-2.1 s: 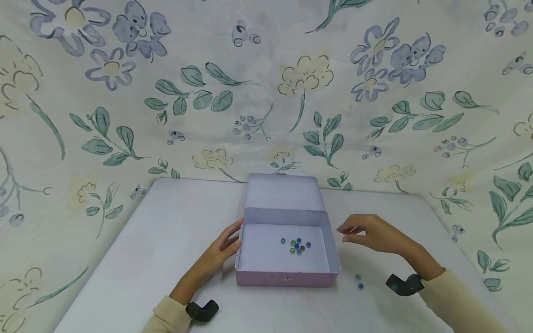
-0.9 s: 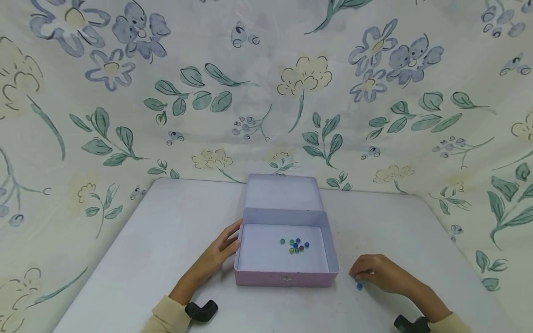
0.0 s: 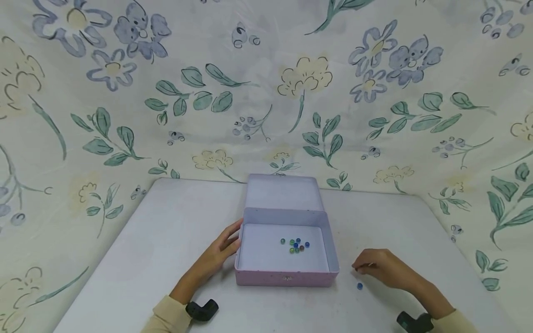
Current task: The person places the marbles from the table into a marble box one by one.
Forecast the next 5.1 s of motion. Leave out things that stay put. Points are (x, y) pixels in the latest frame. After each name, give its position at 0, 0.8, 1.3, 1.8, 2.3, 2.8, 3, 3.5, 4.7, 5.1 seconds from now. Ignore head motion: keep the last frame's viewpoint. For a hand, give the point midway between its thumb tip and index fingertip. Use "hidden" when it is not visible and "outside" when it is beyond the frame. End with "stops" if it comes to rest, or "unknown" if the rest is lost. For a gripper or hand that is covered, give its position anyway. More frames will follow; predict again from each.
teal-blue glass marble: (356, 270) (340, 244) (312, 226) (287, 229) (277, 237) (274, 236) (275, 240) (277, 244) stops
right hand: (340, 269) (325, 243) (299, 228) (273, 230) (266, 237) (262, 236) (261, 240) (263, 244) (273, 229) (313, 231)

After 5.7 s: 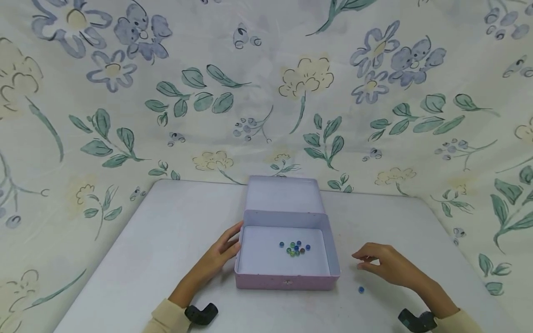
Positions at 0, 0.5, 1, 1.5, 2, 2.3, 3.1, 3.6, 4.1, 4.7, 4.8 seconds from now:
blue glass marble: (361, 290) (361, 290) (359, 291) (359, 287) (359, 269) (351, 255) (296, 224) (281, 228) (280, 235) (282, 241) (282, 242)
right hand: (339, 262) (342, 282) (341, 291) (342, 285) (345, 267) (337, 252) (282, 223) (267, 229) (266, 235) (267, 240) (268, 242)

